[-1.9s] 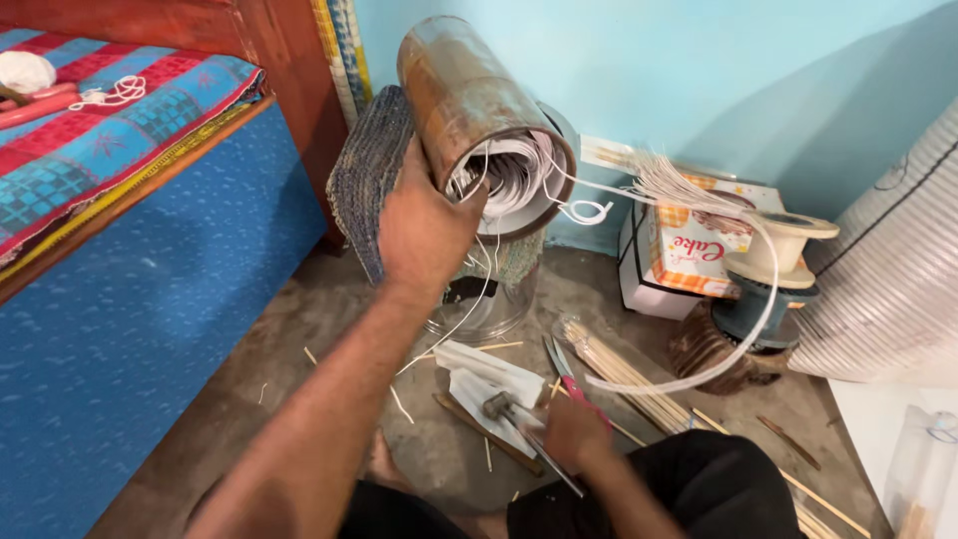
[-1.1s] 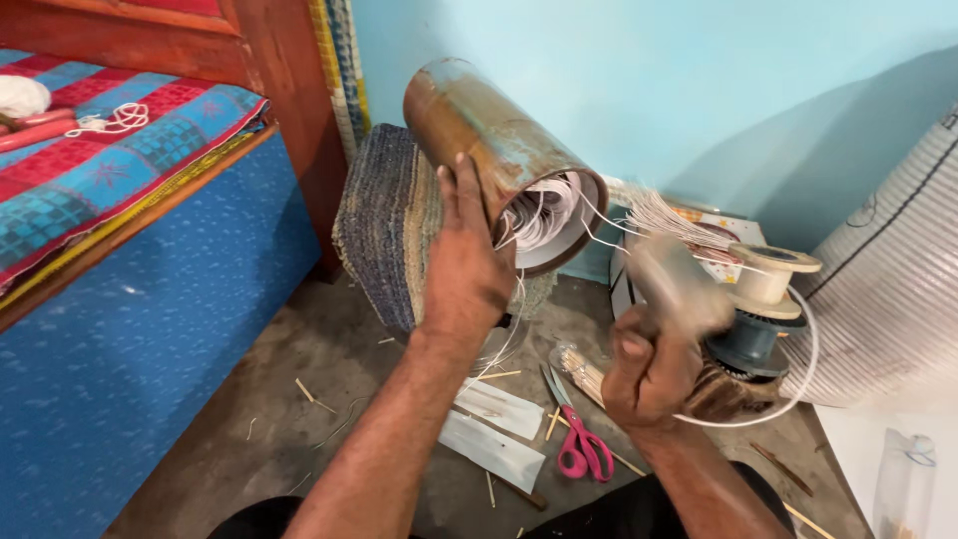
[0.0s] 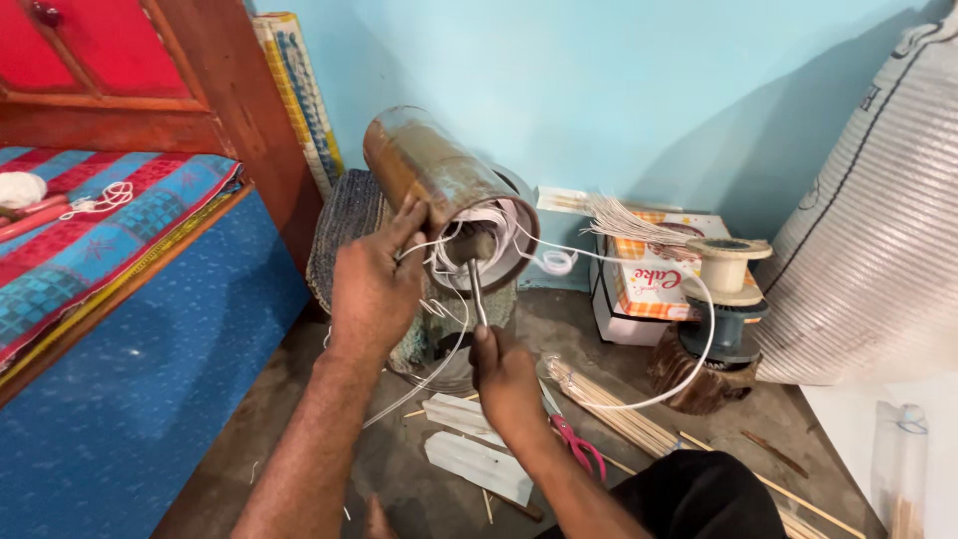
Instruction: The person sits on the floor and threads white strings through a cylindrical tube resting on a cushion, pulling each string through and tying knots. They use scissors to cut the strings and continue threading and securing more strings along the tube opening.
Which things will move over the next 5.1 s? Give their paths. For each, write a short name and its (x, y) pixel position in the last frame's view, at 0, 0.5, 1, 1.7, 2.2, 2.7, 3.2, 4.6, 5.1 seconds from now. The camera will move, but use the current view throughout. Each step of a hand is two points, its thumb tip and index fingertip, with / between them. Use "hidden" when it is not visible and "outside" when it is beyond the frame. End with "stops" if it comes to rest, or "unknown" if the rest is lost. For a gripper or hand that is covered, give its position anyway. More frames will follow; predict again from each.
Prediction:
metal hammer: (474, 277) (506, 298) (392, 151) (374, 320) (342, 182) (459, 247) (515, 231) (607, 363) (546, 315)
rusty metal cylinder with white windings: (446, 190) (438, 202) (363, 219) (339, 194) (328, 205) (401, 176) (397, 195) (375, 200) (369, 194)
woven striped mat: (350, 228) (350, 228) (386, 287) (361, 287) (353, 309) (325, 254) stops
left hand: (420, 240)/(420, 204) (431, 278)/(398, 222) (332, 223)/(329, 209) (353, 247)/(366, 229) (320, 214)/(320, 199) (387, 80)/(430, 109) (330, 97)/(331, 142) (370, 260)/(306, 221) (400, 236)/(375, 192)
right hand: (498, 321)/(492, 347) (521, 350)/(531, 361) (423, 251)/(438, 176) (398, 225)/(363, 207) (390, 212)/(399, 210) (457, 221)/(470, 231) (488, 242)/(498, 261) (578, 410)/(577, 401) (849, 394)/(836, 386)

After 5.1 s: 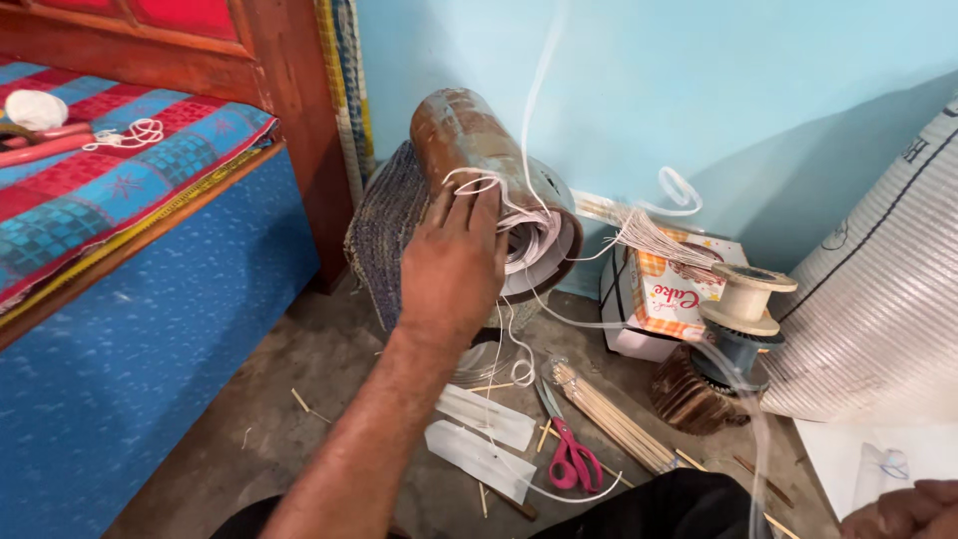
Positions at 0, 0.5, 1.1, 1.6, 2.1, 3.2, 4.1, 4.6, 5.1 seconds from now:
metal hammer: (647, 339) (592, 273) (579, 262) (577, 275) (572, 271) (596, 319) (507, 285) (522, 298) (542, 294)
rusty metal cylinder with white windings: (491, 183) (486, 192) (498, 187) (494, 191) (500, 188) (506, 173) (524, 185) (526, 187) (518, 190)
left hand: (505, 233)/(491, 180) (496, 258)/(433, 200) (505, 252)/(453, 196) (505, 261)/(442, 204) (505, 258)/(445, 215) (526, 220)/(539, 203) (493, 259)/(512, 179) (494, 260)/(518, 179) (494, 258)/(521, 178)
right hand: (949, 463)/(929, 450) (617, 320)/(632, 322) (596, 301)/(624, 299) (607, 329)/(631, 340) (608, 324)/(634, 333) (601, 405)/(579, 427) (513, 343)/(513, 386) (549, 356)/(559, 375) (586, 356)/(594, 347)

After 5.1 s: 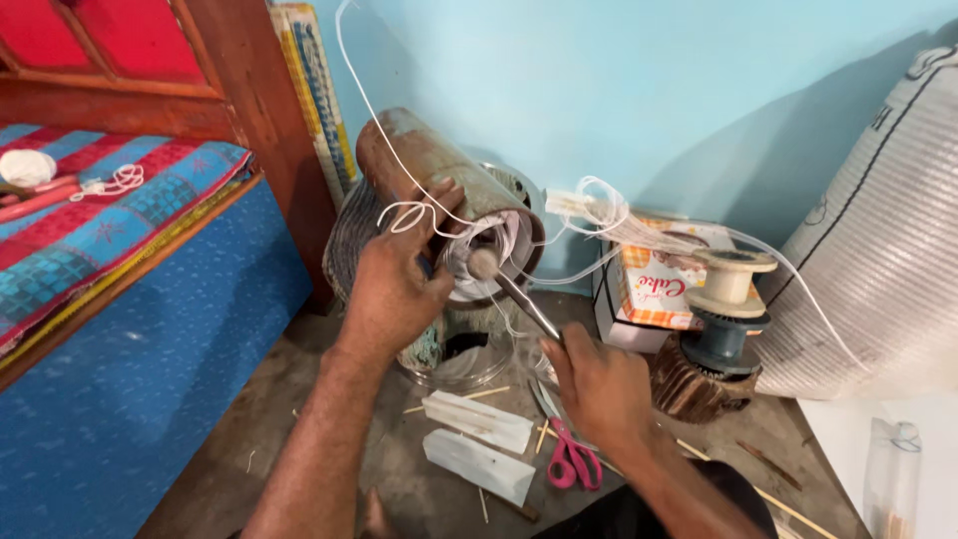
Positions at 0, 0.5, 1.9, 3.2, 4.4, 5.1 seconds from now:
metal hammer: (516, 296) (494, 459) outside stops
rusty metal cylinder with white windings: (446, 198) (454, 206) (481, 232) stops
white lead wires: (539, 281) (407, 206) (546, 404) (451, 246) (529, 380) (548, 374)
left hand: (444, 265)/(457, 186) (411, 244)/(404, 208) outside (428, 202)/(435, 195) (524, 373)/(529, 354) (533, 396)/(524, 376)
right hand: (554, 353)/(563, 344) (518, 495)/(528, 468) (533, 384)/(524, 378) unknown

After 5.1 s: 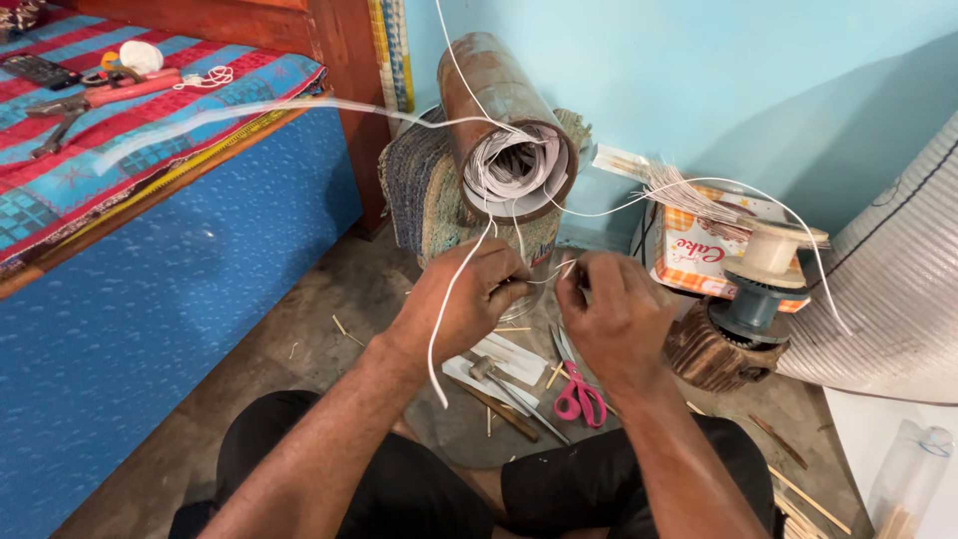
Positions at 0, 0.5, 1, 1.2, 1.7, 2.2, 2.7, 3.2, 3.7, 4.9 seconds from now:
white lead wires: (542, 279) (509, 272) (491, 211) (496, 215) (574, 184) (602, 215) (591, 237) (532, 190) (545, 239) (461, 279)
left hand: (524, 294)/(519, 275) (525, 329)/(529, 310) (530, 431)/(523, 407) (483, 321)/(469, 313) (461, 222)/(480, 193) (436, 284)/(416, 207) (486, 134)/(484, 116) (412, 78)/(410, 75) (443, 238)/(452, 245) (438, 419)/(432, 417)

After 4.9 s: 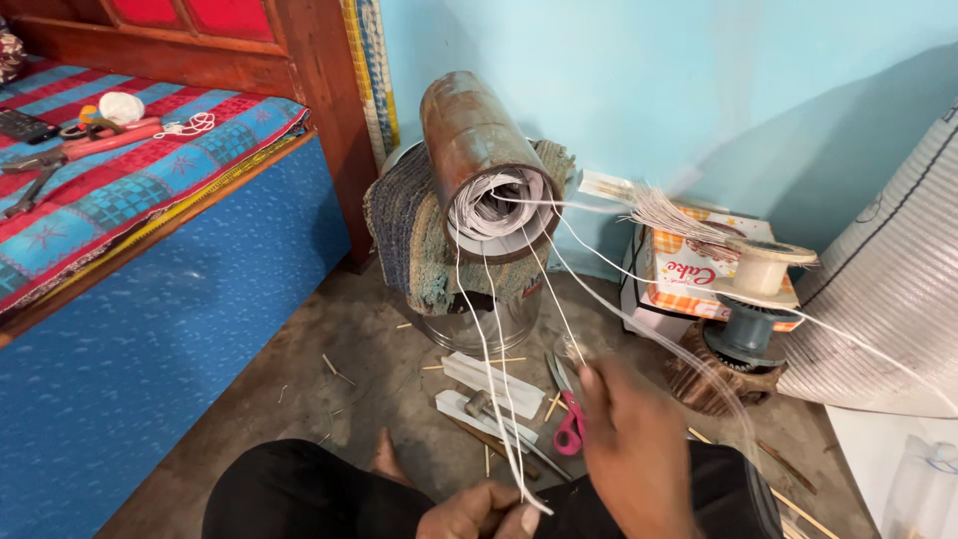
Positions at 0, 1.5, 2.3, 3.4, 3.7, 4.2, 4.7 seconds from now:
white lead wires: (546, 322) (485, 301) (527, 283) (627, 141) (520, 110) (500, 113) (505, 132)
left hand: (526, 504)/(517, 500) (315, 417)/(369, 424) (475, 335)/(482, 307) (582, 158)/(594, 135) (516, 163)/(527, 157) (449, 212)/(467, 152) (476, 194)/(485, 162)
right hand: (585, 372)/(587, 370) (552, 341)/(562, 319) (548, 289)/(532, 254) (636, 94)/(624, 119) (533, 62)/(535, 76) (522, 47)/(512, 74) (534, 75)/(530, 89)

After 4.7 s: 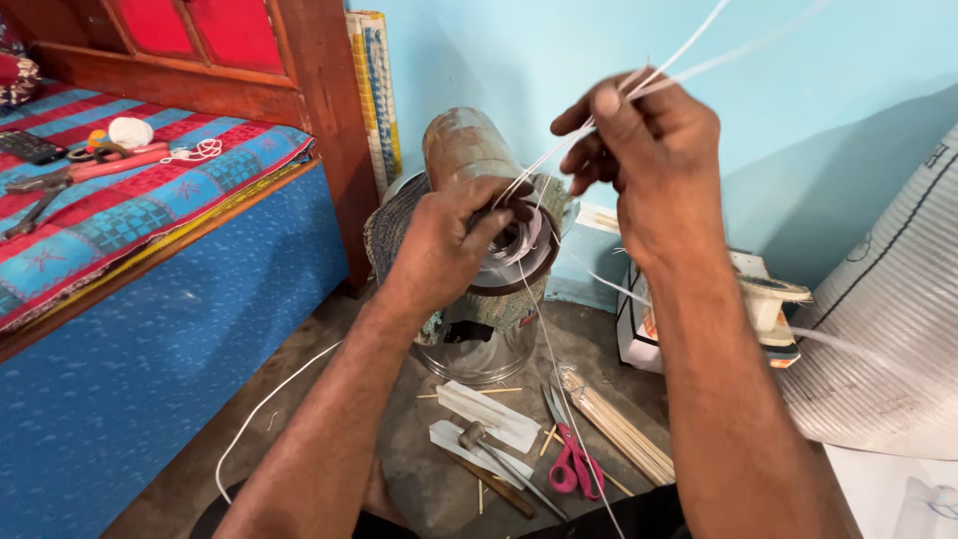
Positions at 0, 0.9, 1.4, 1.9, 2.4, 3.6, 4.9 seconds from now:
white lead wires: (551, 154) (540, 177) (601, 174) (636, 174) (718, 155) (785, 145) (687, 196)
left hand: (512, 219)/(522, 185) (534, 204)/(542, 184) (581, 202)/(590, 179) (597, 199)/(626, 153) (619, 212)/(643, 161) (674, 190)/(694, 150) (684, 183)/(667, 191)
right hand: (596, 92)/(583, 109) (518, 308)/(511, 285) (540, 228)/(569, 198) (593, 229)/(620, 192) (672, 155)/(668, 155) (764, 145)/(751, 146) (670, 282)/(696, 226)

